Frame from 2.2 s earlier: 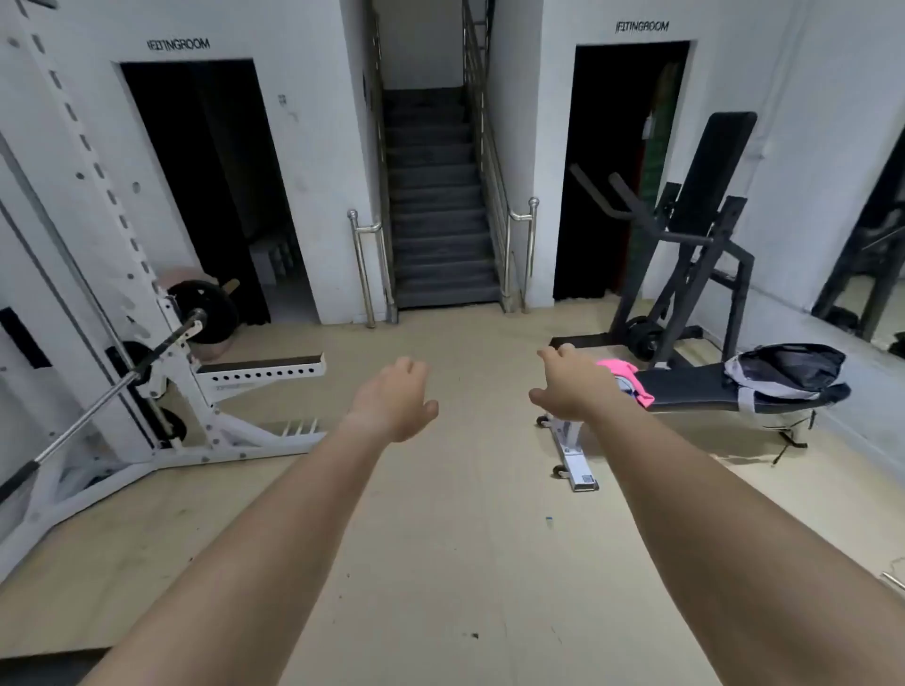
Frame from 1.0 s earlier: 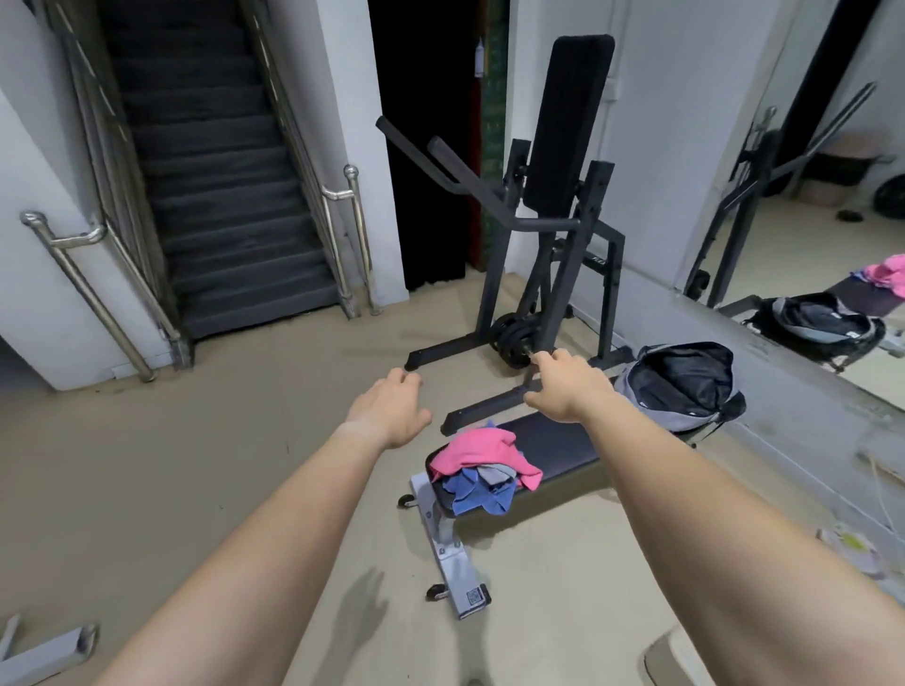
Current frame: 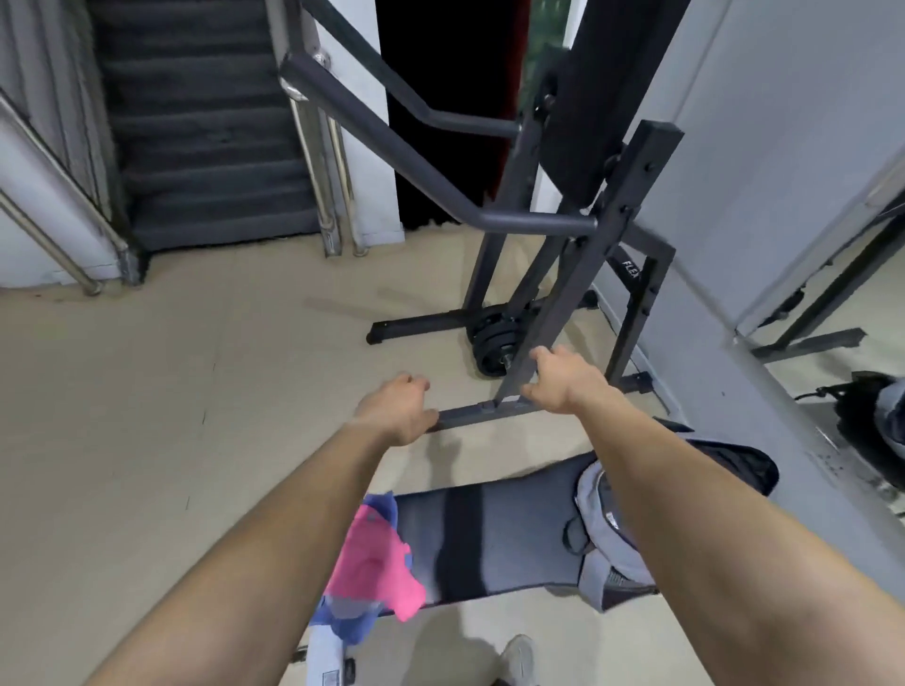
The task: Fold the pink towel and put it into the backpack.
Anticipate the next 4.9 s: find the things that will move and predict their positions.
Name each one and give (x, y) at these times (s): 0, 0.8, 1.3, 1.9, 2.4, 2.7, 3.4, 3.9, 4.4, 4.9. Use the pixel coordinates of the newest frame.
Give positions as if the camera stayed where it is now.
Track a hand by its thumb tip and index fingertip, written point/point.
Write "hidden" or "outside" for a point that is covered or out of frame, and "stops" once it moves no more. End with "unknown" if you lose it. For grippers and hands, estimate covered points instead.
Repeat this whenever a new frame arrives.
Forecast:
pink towel: (373, 563) (373, 563) (373, 563) (373, 563) (373, 563) (373, 563) (394, 548) (512, 559) (538, 564) (532, 558)
left hand: (433, 409)/(425, 384) (493, 428)/(474, 415) (482, 465)/(468, 454) (488, 479)/(474, 466) (455, 574)/(441, 555) (382, 636)/(368, 613) (377, 545)/(372, 545) (508, 561)/(504, 560) (522, 554)/(524, 537) (518, 554)/(504, 569)
right hand: (525, 387)/(534, 357) (544, 423)/(539, 405) (509, 454)/(507, 437) (518, 478)/(517, 461) (480, 547)/(476, 519) (417, 589)/(407, 560) (409, 508)/(403, 508) (540, 516)/(522, 510) (527, 548)/(525, 536) (532, 536)/(539, 539)

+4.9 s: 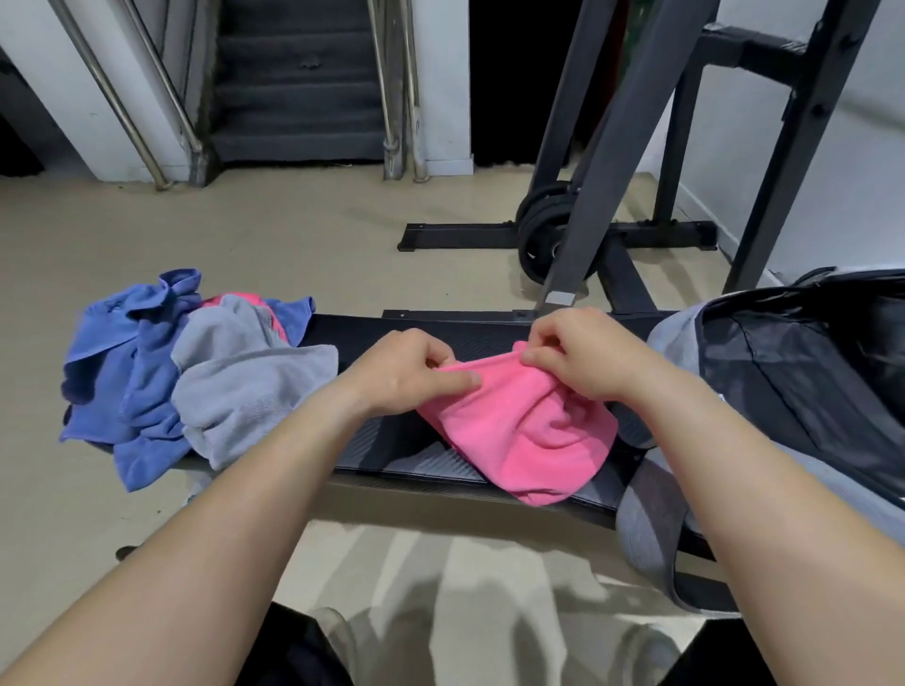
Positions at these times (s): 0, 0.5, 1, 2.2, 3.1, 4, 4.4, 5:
pink towel: (520, 427) (514, 379) (526, 407) (489, 397) (499, 418) (497, 429) (500, 429) (523, 363)
left hand: (479, 377)/(436, 392) (416, 334)/(399, 344) (471, 359)/(470, 330) (426, 343)/(408, 334) (504, 405)/(501, 403) (520, 400)/(494, 402) (523, 401)/(504, 401) (503, 464)/(488, 479)
right hand: (522, 355)/(536, 365) (592, 278)/(600, 289) (500, 356)/(505, 368) (562, 378)/(600, 366) (506, 412)/(516, 408) (506, 422)/(508, 406) (516, 413)/(518, 414) (557, 247)/(543, 251)

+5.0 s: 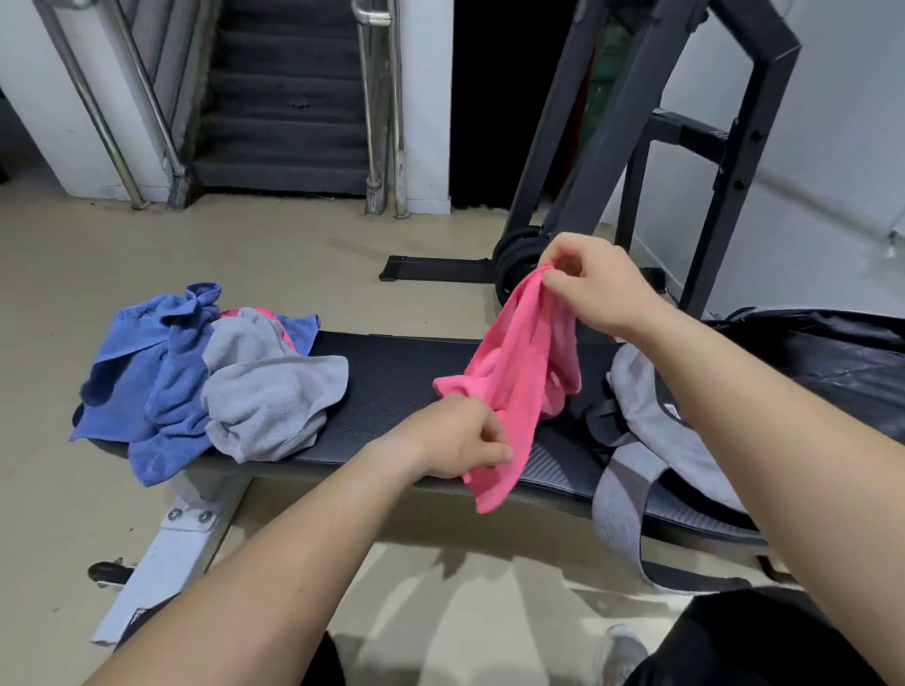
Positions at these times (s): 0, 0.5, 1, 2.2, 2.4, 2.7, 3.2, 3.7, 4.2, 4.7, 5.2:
pink towel: (520, 371) (510, 397) (520, 386) (515, 360) (499, 321) (483, 317) (470, 410) (461, 365) (460, 391) (462, 391) (469, 402)
left hand: (505, 452)/(492, 466) (490, 367)/(484, 365) (401, 360)/(401, 352) (393, 240)/(387, 269) (365, 171)/(368, 202) (318, 162)/(328, 183) (363, 274)/(359, 283) (378, 289)/(379, 297) (361, 408)/(369, 406) (401, 384)/(390, 387) (469, 429)/(453, 387)
right hand: (551, 277)/(541, 280) (543, 279)/(535, 287) (620, 278)/(612, 284) (664, 276)/(643, 275) (681, 209)/(658, 216) (673, 200)/(655, 211) (584, 288)/(578, 295) (559, 299)/(552, 302) (556, 410)/(553, 414) (529, 391)/(529, 387) (488, 420)/(502, 378)

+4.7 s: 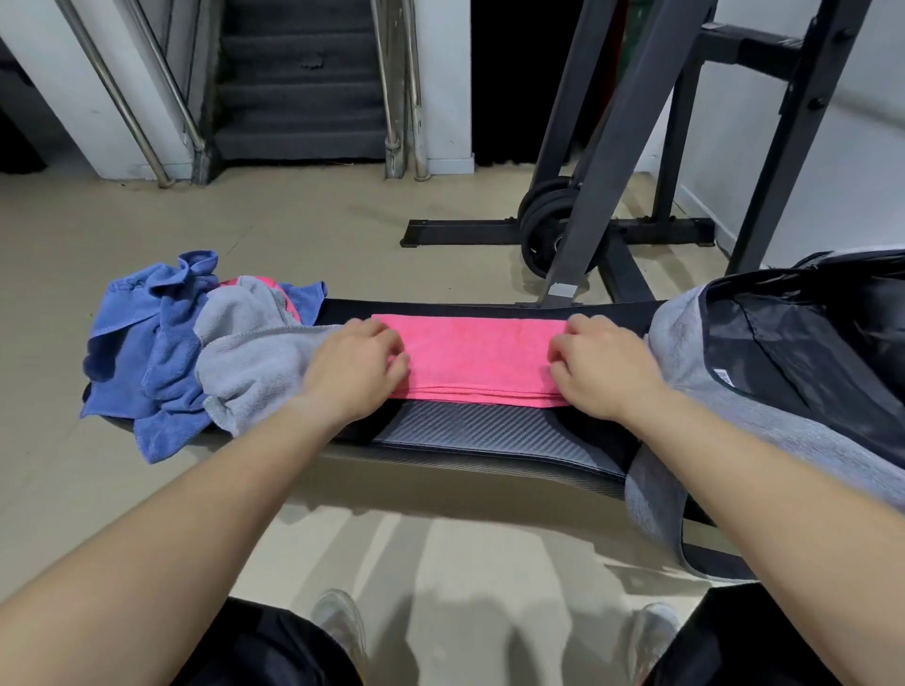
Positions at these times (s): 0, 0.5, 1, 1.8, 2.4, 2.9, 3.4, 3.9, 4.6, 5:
pink towel: (474, 359) (484, 370) (491, 385) (444, 363) (491, 376) (497, 374) (490, 378) (470, 410) (475, 399) (475, 395)
left hand: (406, 353)/(396, 356) (482, 400)/(466, 355) (400, 388)/(385, 369) (381, 315)/(398, 297) (511, 369)/(515, 351) (490, 316)/(496, 310) (481, 375)/(470, 336) (449, 372)/(430, 367) (450, 369)/(432, 358) (440, 362)/(436, 348)
right hand: (550, 357)/(551, 352) (504, 390)/(521, 343) (507, 407)/(503, 356) (434, 401)/(440, 352) (543, 402)/(544, 358) (564, 336)/(558, 314) (510, 374)/(513, 332) (504, 369)/(521, 376) (495, 354)/(523, 357) (514, 362)/(522, 349)

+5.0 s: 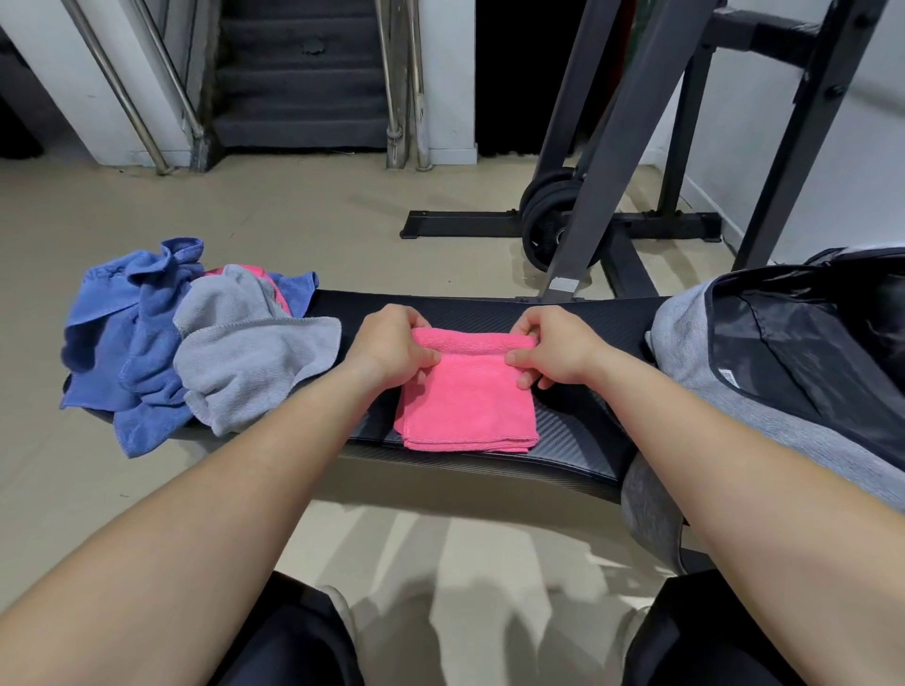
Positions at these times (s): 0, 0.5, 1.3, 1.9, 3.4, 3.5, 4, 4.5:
pink towel: (468, 392) (470, 391) (450, 418) (455, 400) (838, 317) (900, 311) (892, 345) (841, 337)
left hand: (432, 357)/(428, 342) (424, 366)/(423, 349) (447, 360)/(421, 384) (448, 368)/(444, 348) (717, 288)/(685, 270) (788, 282)/(761, 259) (783, 324)/(783, 319) (741, 329)/(690, 335)
right hand: (509, 359)/(517, 345) (508, 364)/(514, 352) (467, 383)/(504, 390) (485, 386)/(490, 353) (752, 320)/(781, 279) (826, 315)/(866, 282) (836, 351)/(847, 325) (751, 367)/(832, 323)

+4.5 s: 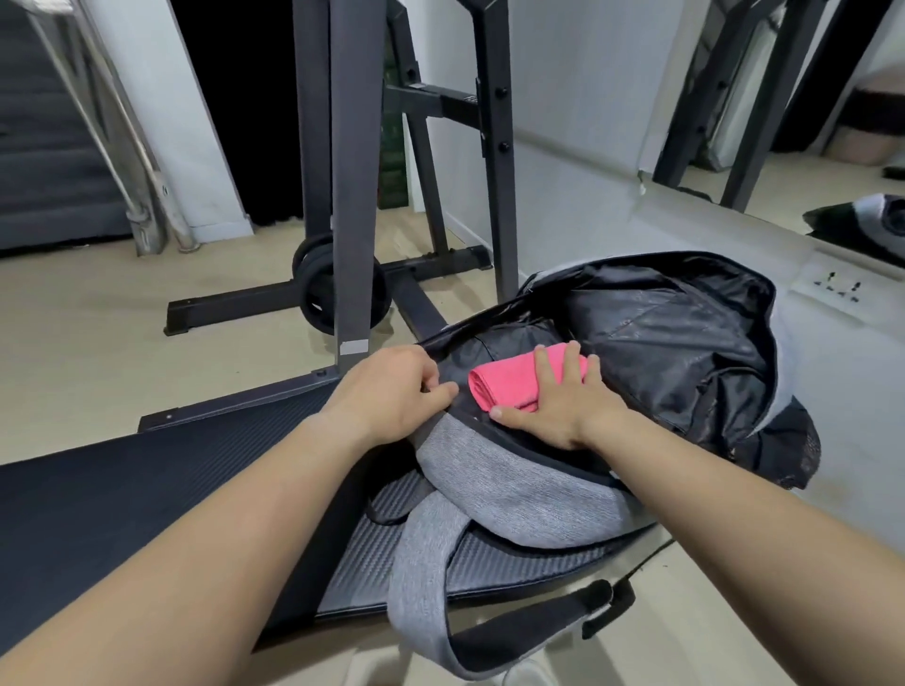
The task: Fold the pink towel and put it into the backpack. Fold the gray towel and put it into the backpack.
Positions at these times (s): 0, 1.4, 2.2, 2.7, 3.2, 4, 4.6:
pink towel: (520, 379) (510, 326) (459, 359) stops
gray towel: outside outside outside outside (82, 561) (197, 527) (184, 544)
left hand: (460, 384)/(420, 402) (416, 337)/(397, 329) outside outside outside (144, 549)/(145, 521) (111, 509)/(111, 510)
right hand: (489, 410)/(543, 344) (460, 359)/(480, 316) outside outside (36, 498)/(125, 508) (244, 486)/(273, 499) (164, 461)/(166, 471)

